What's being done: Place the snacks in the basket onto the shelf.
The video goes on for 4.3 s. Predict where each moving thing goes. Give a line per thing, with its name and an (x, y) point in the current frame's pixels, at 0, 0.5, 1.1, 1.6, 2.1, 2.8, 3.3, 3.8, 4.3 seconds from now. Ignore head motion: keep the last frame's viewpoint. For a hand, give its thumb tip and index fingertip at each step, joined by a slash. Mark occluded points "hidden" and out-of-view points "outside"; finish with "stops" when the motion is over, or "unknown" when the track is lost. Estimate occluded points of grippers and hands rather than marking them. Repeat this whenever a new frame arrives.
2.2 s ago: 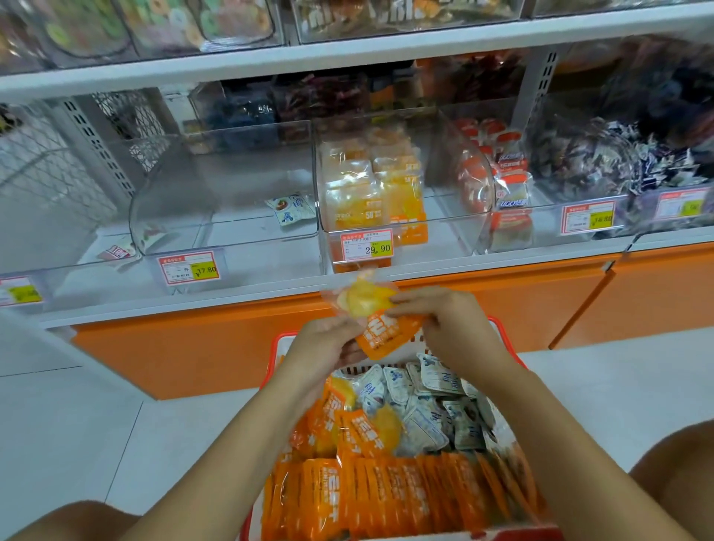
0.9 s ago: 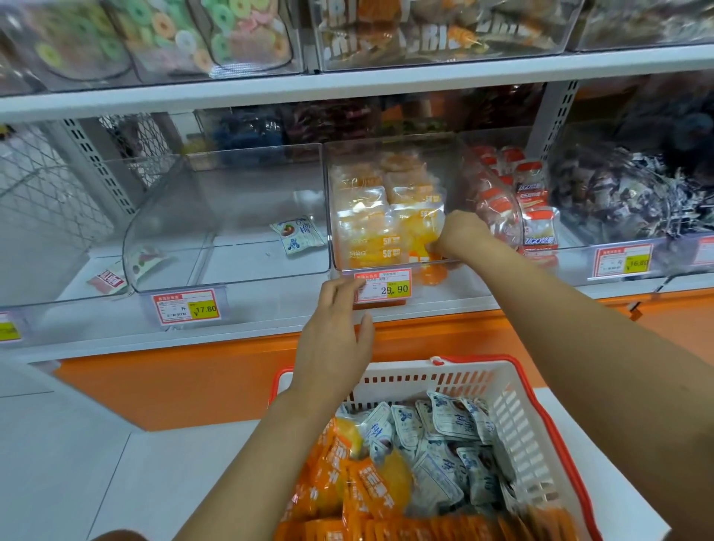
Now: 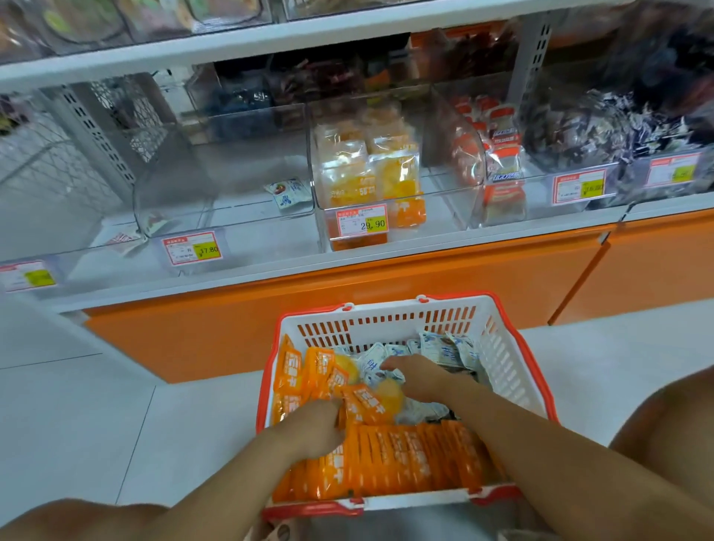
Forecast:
orange dried mango packet: (374, 402) (379, 395) (370, 262) (382, 178) (406, 170) (401, 192) stops
orange dried mango packet: hidden hidden (364, 406) (364, 406) (364, 406) (364, 406) (364, 406) (362, 403) (372, 322)
left hand: (347, 428)/(348, 413) (350, 423)/(346, 413) (362, 276)/(363, 283) (372, 233)/(369, 214) (342, 227)/(326, 194) (341, 260)/(327, 221) (317, 399)/(312, 385) (305, 417)/(297, 421) (365, 340)/(348, 331)
right hand: (411, 381)/(382, 367) (395, 409)/(389, 375) (399, 244)/(394, 239) (428, 156)/(432, 148) (423, 141)/(419, 134) (411, 141)/(411, 139) (356, 301)/(363, 306) (377, 412)/(370, 395) (369, 313)/(371, 299)

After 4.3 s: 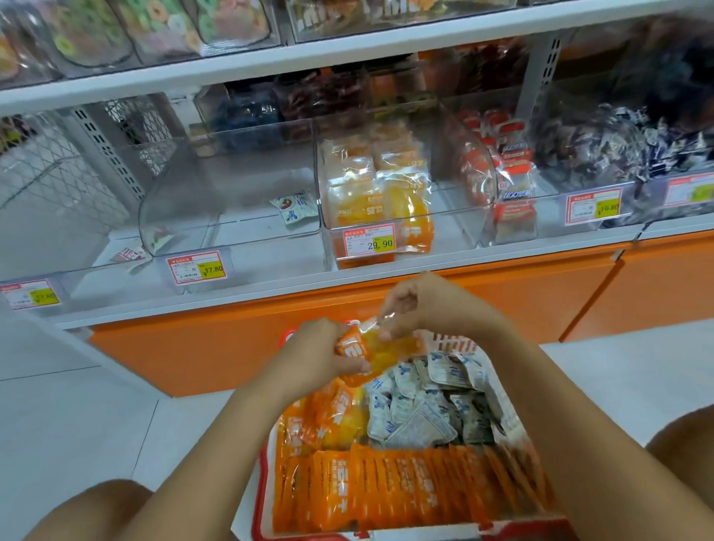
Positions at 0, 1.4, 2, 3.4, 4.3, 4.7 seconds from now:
orange dried mango packet: (379, 349) (409, 218) (409, 218) (409, 218) hidden hidden
orange dried mango packet: hidden (342, 408) (322, 427) (424, 169) (417, 218) (417, 218)
left hand: (372, 365)/(354, 355) (318, 289)/(335, 265) (296, 419)/(288, 426) (329, 252)/(334, 230) (303, 334)/(305, 333) (266, 411)/(274, 416)
right hand: (376, 338)/(378, 324) (420, 166)/(421, 183) (356, 411)/(319, 402) (428, 181)/(439, 170) (385, 278)/(401, 280) (355, 396)/(350, 361)

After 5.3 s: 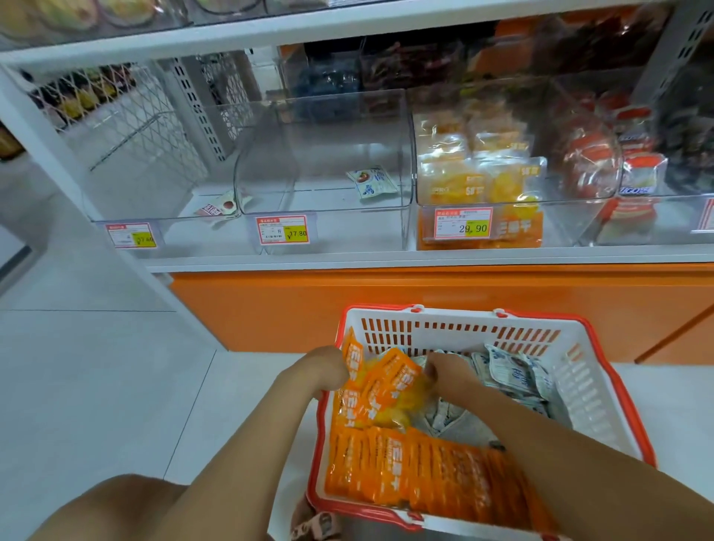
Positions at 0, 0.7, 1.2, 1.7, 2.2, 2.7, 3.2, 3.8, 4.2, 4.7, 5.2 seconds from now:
orange dried mango packet: (397, 385) (433, 342) (568, 116) (521, 203) (532, 206) (532, 206) (532, 206) (532, 206) (532, 206) hidden hidden
orange dried mango packet: hidden hidden (413, 359) (413, 359) (413, 359) (396, 363) (403, 361) (501, 183) (557, 160) (527, 190) (544, 196)
left hand: (338, 373)/(334, 372) (433, 340)/(411, 343) (419, 230)/(410, 202) (429, 235)/(432, 215) (368, 329)/(362, 316) (349, 372)/(349, 375) (371, 359)/(364, 337) (443, 230)/(440, 211) (426, 230)/(410, 184) (419, 248)/(408, 200) (347, 381)/(338, 396)
right hand: (435, 381)/(428, 378) (435, 306)/(438, 310) (576, 117)/(587, 96) (519, 202)/(522, 176) (446, 239)/(473, 259) (407, 380)/(410, 346) (426, 366)/(424, 356) (496, 173)/(497, 151) (550, 151)/(538, 139) (517, 183)/(535, 157) (404, 382)/(405, 369)

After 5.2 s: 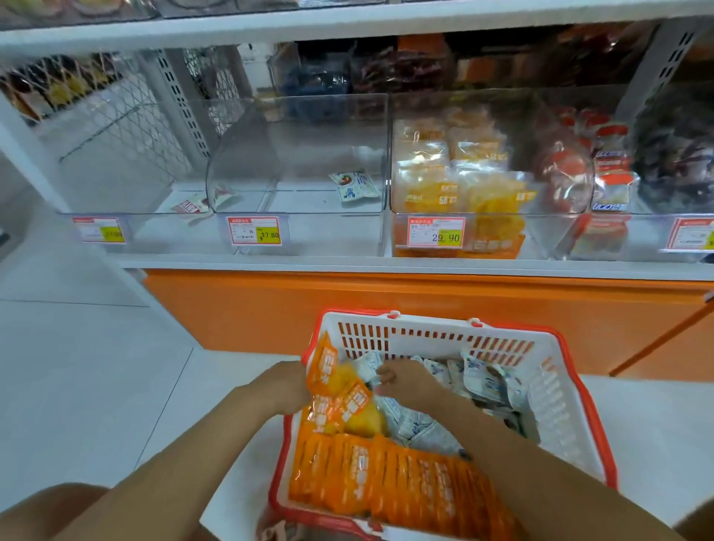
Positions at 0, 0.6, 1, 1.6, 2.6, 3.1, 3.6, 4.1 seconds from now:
orange dried mango packet: (359, 408) (368, 377) (421, 258) (510, 181) (490, 211) stops
orange dried mango packet: (331, 368) (331, 368) (331, 368) (331, 368) (331, 368) (339, 376) (378, 356) (619, 170)
left hand: (315, 387)/(305, 402) (362, 374)/(356, 344) (409, 255)/(409, 250) (412, 231)/(411, 208) (327, 345)/(328, 336) (329, 350)/(339, 320) (370, 341)/(371, 342) (497, 198)/(500, 183)
right hand: (375, 389)/(378, 375) (374, 386)/(367, 373) (443, 264)/(435, 250) (518, 174)/(524, 156) (444, 341)/(450, 346) (456, 421)/(456, 391) (420, 367)/(427, 337) (606, 172)/(608, 173)

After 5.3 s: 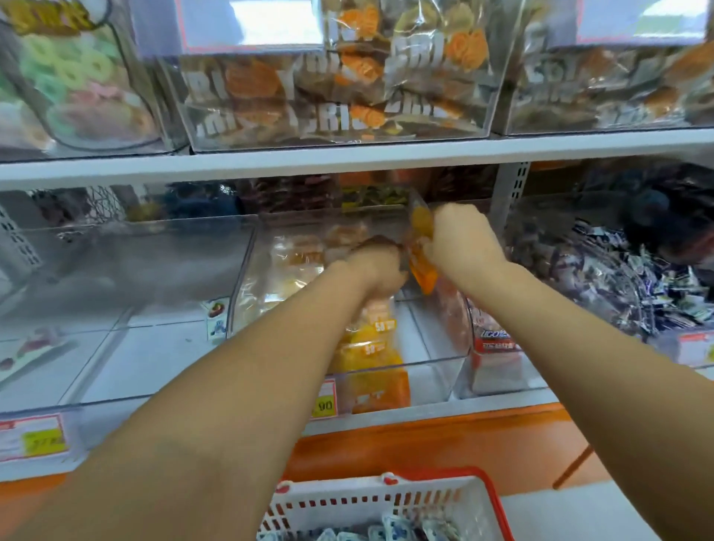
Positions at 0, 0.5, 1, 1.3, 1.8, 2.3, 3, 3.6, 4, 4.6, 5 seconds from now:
orange dried mango packet: (422, 245) (393, 246) (383, 252) (379, 249) stops
orange dried mango packet: hidden hidden hidden hidden hidden hidden outside outside (431, 274) (393, 267) (388, 258)
left hand: (407, 269)/(396, 263) (382, 273)/(370, 242) (389, 262)/(376, 239) (385, 271)/(373, 235) (383, 249)/(379, 270) outside outside outside (350, 287)/(348, 280) (351, 309)/(334, 298) (352, 314)/(335, 298)
right hand: (428, 241)/(437, 231) (390, 212)/(397, 211) (390, 235)/(386, 221) (388, 212)/(378, 193) (406, 309)/(419, 308) outside outside outside (451, 260)/(460, 259) (383, 227)/(389, 227) (388, 207)/(388, 200)

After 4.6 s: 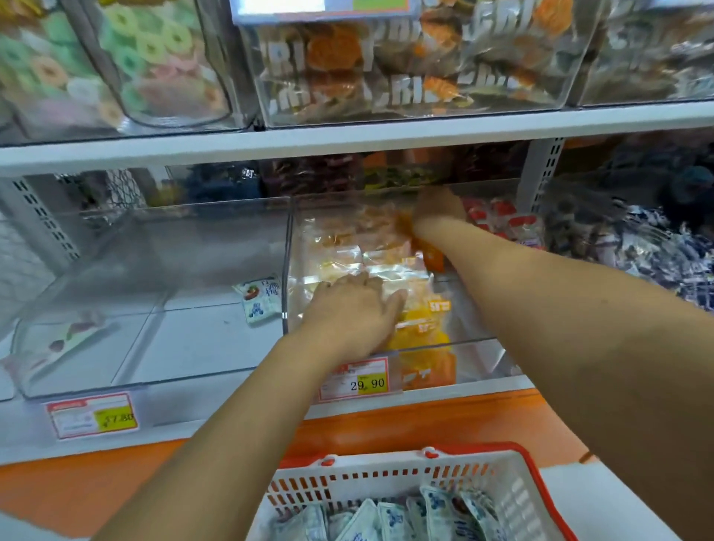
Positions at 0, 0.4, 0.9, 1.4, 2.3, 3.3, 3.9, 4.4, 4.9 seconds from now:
orange dried mango packet: (430, 248) (424, 239) (419, 226) (423, 237) stops
orange dried mango packet: hidden hidden hidden hidden hidden outside (414, 501) (495, 413) (480, 224)
left hand: (401, 289)/(377, 278) (401, 293)/(378, 279) (399, 280)/(373, 283) (383, 429)/(375, 449) outside outside (450, 512)/(474, 509) (485, 410)/(472, 443) (329, 270)/(331, 248)
right hand: (421, 207)/(424, 207) (425, 187)/(424, 179) (421, 230)/(420, 229) (465, 359)/(471, 359) outside outside outside (504, 411)/(495, 373) (499, 193)/(523, 197)

